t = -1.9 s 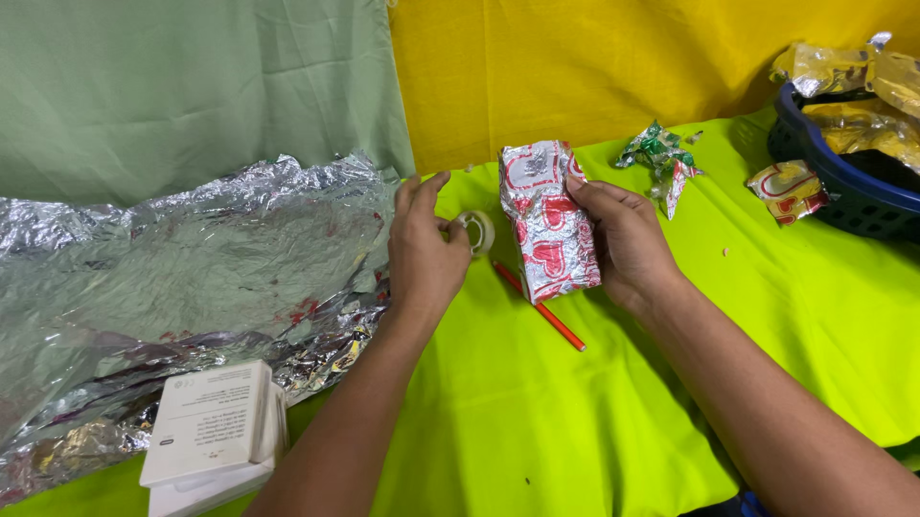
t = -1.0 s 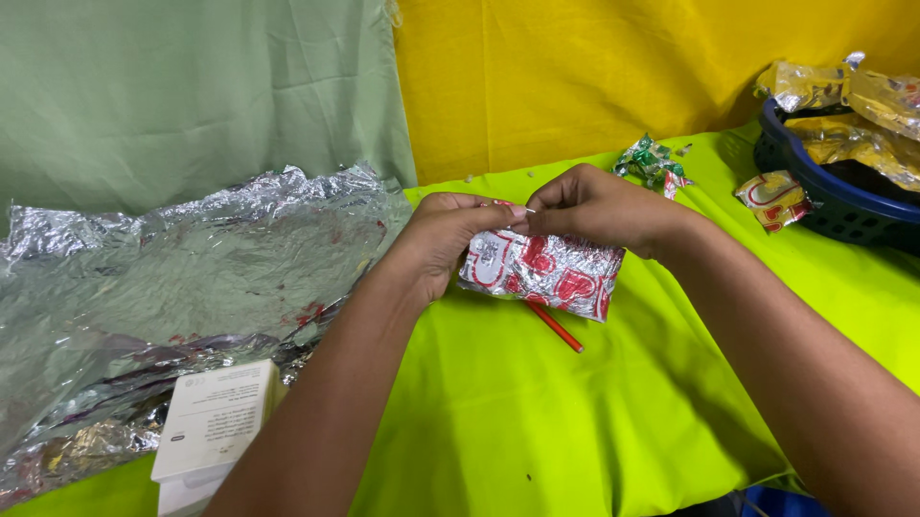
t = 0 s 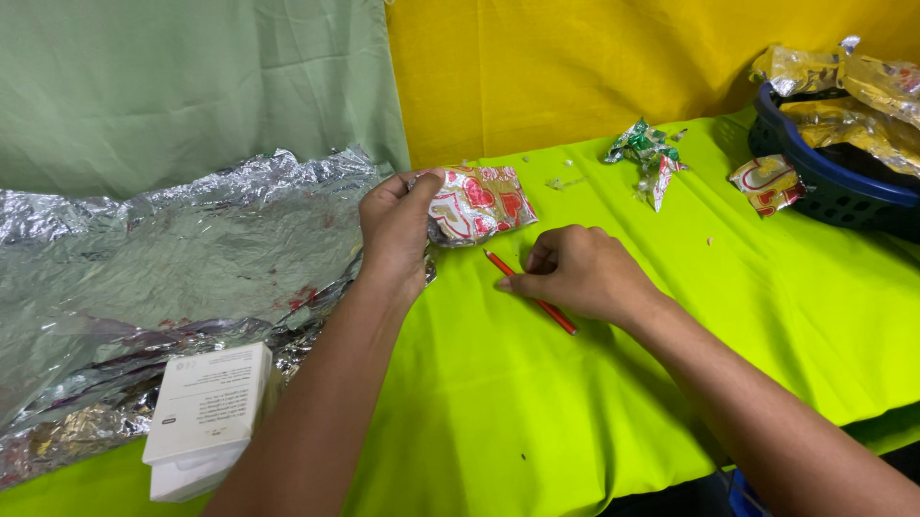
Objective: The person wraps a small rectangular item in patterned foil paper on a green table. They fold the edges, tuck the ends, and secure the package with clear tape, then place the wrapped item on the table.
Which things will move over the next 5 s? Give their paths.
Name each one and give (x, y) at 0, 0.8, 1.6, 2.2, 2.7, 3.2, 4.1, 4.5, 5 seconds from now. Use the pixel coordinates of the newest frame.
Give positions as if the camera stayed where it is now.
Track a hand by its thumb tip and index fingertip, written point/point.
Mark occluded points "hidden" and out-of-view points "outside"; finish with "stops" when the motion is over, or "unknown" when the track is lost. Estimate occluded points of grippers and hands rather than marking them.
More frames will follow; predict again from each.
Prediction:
heart-patterned foil package: (477, 205) (474, 197) (519, 196) (522, 197) (525, 191) (525, 191) (553, 243) (557, 243) (561, 248)
red pencil: (530, 293) (583, 254) (545, 234) (555, 235) (555, 231) (558, 225) (646, 287) stops
left hand: (438, 172)/(443, 174) (445, 167)/(444, 169) (490, 168)/(489, 168) (501, 167)/(496, 173) (504, 166)/(497, 175) (494, 156)/(493, 161) (525, 190)/(526, 190) (526, 197)/(529, 199) (529, 208)/(532, 216)
right hand: (515, 290)/(544, 280) (556, 221)/(545, 210) (509, 187)/(494, 187) (519, 191)/(503, 182) (516, 183)/(503, 188) (520, 175)/(509, 187) (540, 209)/(542, 210) (543, 208)/(550, 212) (548, 212)/(538, 214)

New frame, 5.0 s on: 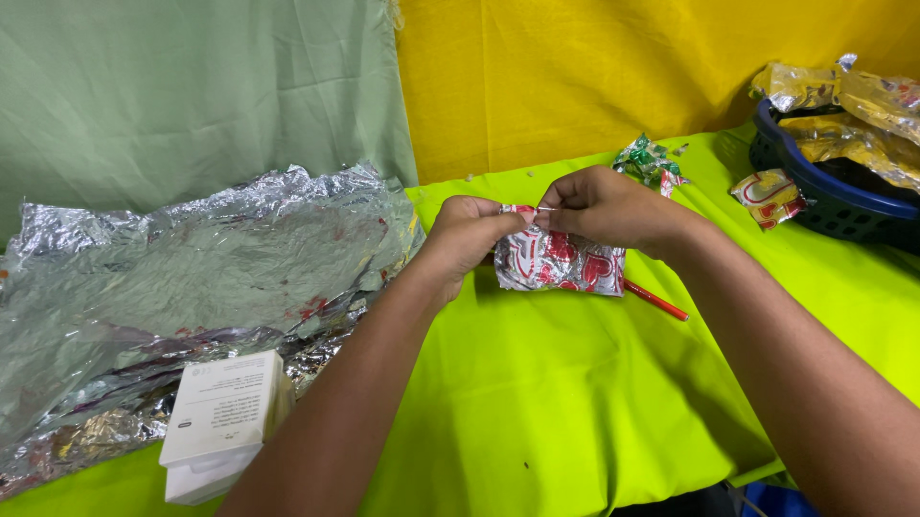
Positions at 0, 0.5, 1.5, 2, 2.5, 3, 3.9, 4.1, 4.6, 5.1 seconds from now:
heart-patterned foil package: (559, 257) (546, 266) (545, 259) (556, 262) (550, 266) (537, 265) (557, 261) (555, 262) (544, 260) (567, 257)
left hand: (528, 218)/(531, 227) (520, 220)/(524, 226) (530, 199)/(533, 218) (528, 217)/(529, 229) (528, 216)/(528, 227) (520, 215)/(520, 216) (529, 215)/(532, 223) (525, 213)/(524, 219) (525, 211)/(524, 209) (538, 213)/(532, 224)
right hand: (547, 222)/(537, 224) (543, 227)/(538, 226) (544, 217)/(554, 218) (533, 223)/(556, 239) (543, 227)/(546, 229) (531, 235)/(538, 227) (545, 229)/(547, 233) (547, 225)/(547, 221) (537, 234)/(540, 223) (544, 222)/(548, 232)

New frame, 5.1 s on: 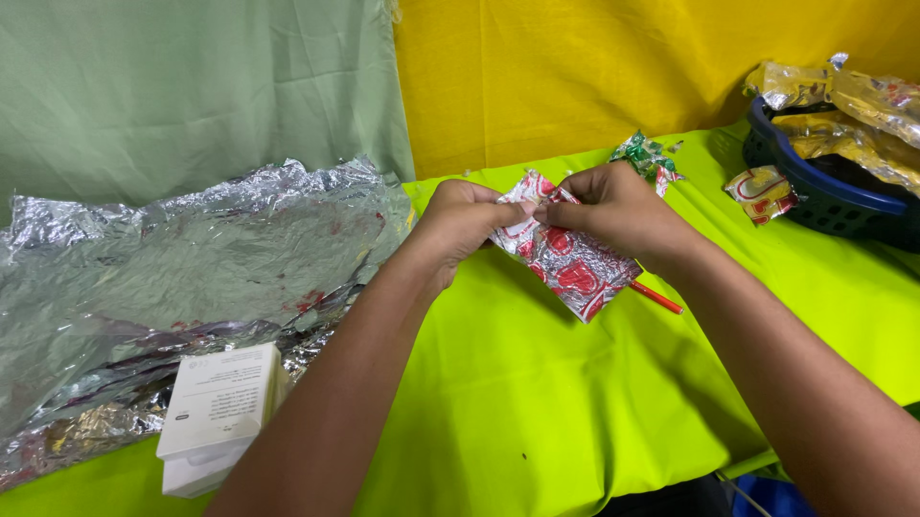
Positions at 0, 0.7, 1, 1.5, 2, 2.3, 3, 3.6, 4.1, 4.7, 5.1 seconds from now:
heart-patterned foil package: (566, 251) (572, 256) (563, 256) (536, 235) (561, 248) (569, 250) (559, 249) (575, 250) (588, 247) (613, 233) (618, 241)
small torn scrap of heart-patterned foil: hidden hidden hidden hidden hidden hidden hidden (491, 190) (478, 170) (415, 199) (415, 199)
left hand: (538, 206)/(532, 218) (542, 207)/(538, 218) (525, 205)/(524, 209) (527, 194)/(520, 193) (528, 189)/(532, 194) (534, 192)/(542, 190) (526, 194)/(528, 192) (498, 186)/(492, 201) (484, 178)/(484, 195) (483, 198)/(465, 113) (561, 192)/(565, 183)
right hand: (544, 216)/(547, 226) (545, 226)/(541, 232) (539, 225)/(548, 240) (540, 222)/(545, 219) (543, 215)/(552, 208) (533, 225)/(556, 234) (541, 219)/(550, 210) (547, 203)/(559, 209) (566, 204)/(569, 206) (593, 189)/(591, 204) (600, 161)/(547, 210)

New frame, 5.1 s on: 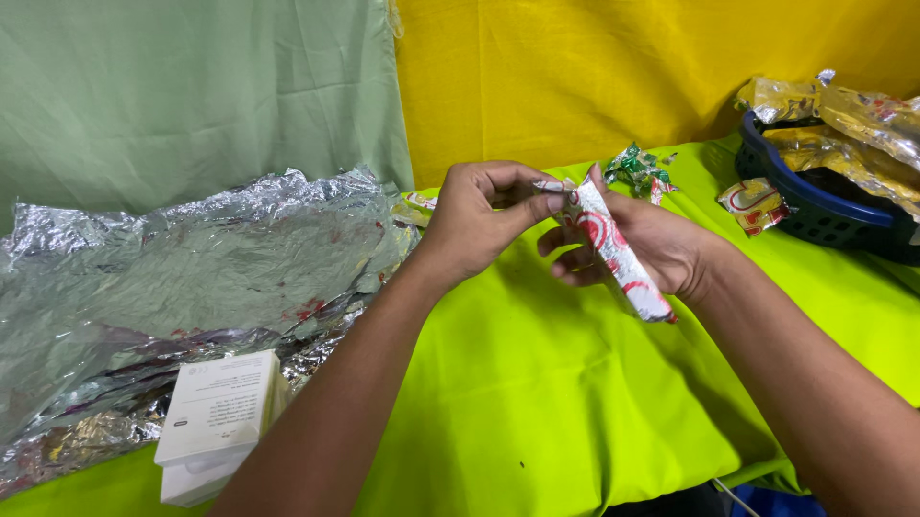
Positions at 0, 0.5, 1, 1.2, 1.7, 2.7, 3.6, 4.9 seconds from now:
heart-patterned foil package: (614, 248) (582, 257) (582, 263) (585, 267) (570, 266) (517, 214) stops
red pencil: (641, 299) (641, 299) (641, 299) (641, 299) (641, 299) (617, 296) (630, 310) (546, 235)
left hand: (557, 201)/(561, 192) (538, 211)/(529, 216) (539, 228)/(534, 221) (536, 232)/(533, 226) (530, 228)/(527, 235) (480, 180)/(484, 190) (476, 174)/(474, 185) (505, 184)/(500, 190)
right hand: (596, 171)/(545, 218) (579, 234)/(562, 232) (570, 247)/(550, 244) (560, 231)/(552, 244) (579, 198)/(573, 203) (598, 290)/(610, 282) (595, 294)/(612, 286) (521, 200)/(508, 205)

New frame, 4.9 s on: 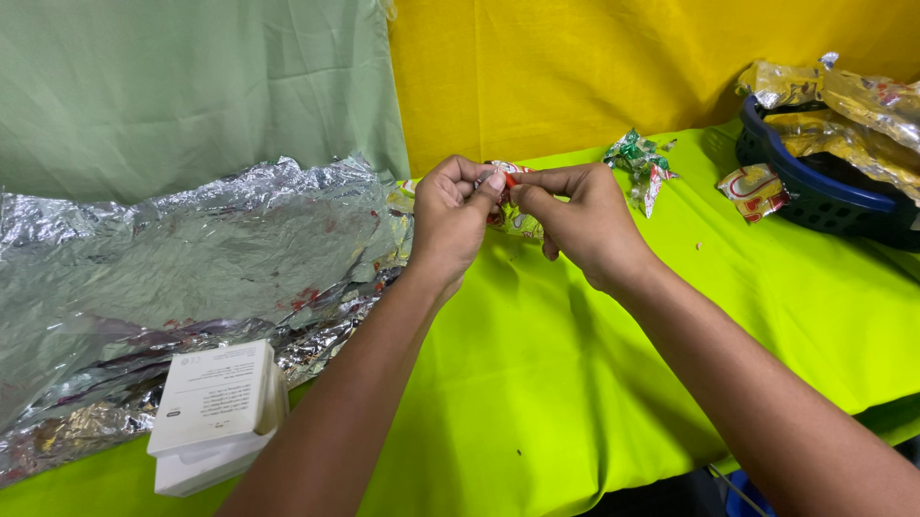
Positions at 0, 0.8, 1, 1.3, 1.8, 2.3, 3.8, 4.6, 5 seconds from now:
heart-patterned foil package: (510, 201) (517, 199) (516, 200) (515, 202) (523, 218) (516, 218) (522, 206) (520, 203) (551, 214)
red pencil: (543, 223) (547, 222) (547, 222) (547, 228) (544, 232) (538, 232) (553, 212) (548, 220) (610, 173)
left hand: (502, 174)/(497, 179) (504, 174)/(500, 177) (504, 174)/(499, 180) (504, 177)/(496, 186) (505, 176)/(494, 186) (503, 176)/(492, 189) (510, 159)/(504, 166) (492, 147)/(493, 154) (513, 153)/(519, 156)
right hand: (518, 189)/(505, 194) (522, 193)/(511, 195) (520, 193)/(509, 192) (516, 194)/(506, 195) (515, 193)/(507, 195) (513, 189)/(505, 194) (532, 164)/(523, 177) (527, 175)/(511, 181) (545, 171)/(552, 160)

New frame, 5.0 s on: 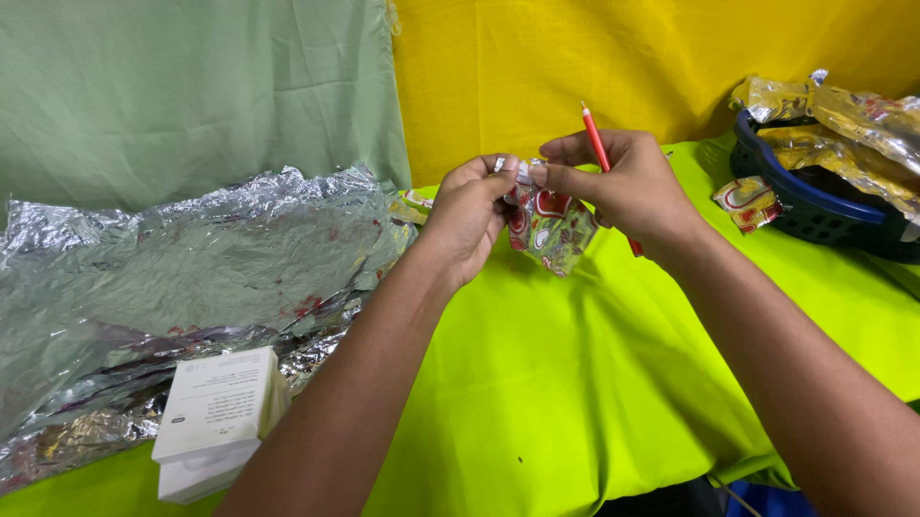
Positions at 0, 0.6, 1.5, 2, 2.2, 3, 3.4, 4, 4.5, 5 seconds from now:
heart-patterned foil package: (549, 220) (574, 238) (565, 233) (561, 233) (553, 223) (548, 212) (544, 222) (534, 236) (515, 219) (511, 205)
red pencil: (609, 178) (618, 192) (615, 195) (612, 192) (612, 189) (610, 179) (603, 204) (603, 205) (620, 196) (576, 231)
left hand: (512, 160)/(518, 163) (553, 191)/(545, 186) (537, 174)/(535, 198) (536, 183)/(527, 198) (540, 176)/(537, 194) (542, 165)/(540, 182) (529, 183)/(526, 160) (541, 189)/(534, 171) (523, 167)/(520, 173) (494, 141)/(500, 149)
right hand: (543, 177)/(551, 167) (556, 199)/(570, 202) (552, 192)/(554, 197) (551, 193)/(551, 195) (554, 185)/(554, 186) (556, 167)/(562, 168) (543, 189)/(552, 193) (546, 200)/(546, 185) (594, 155)/(591, 164) (538, 177)/(525, 204)

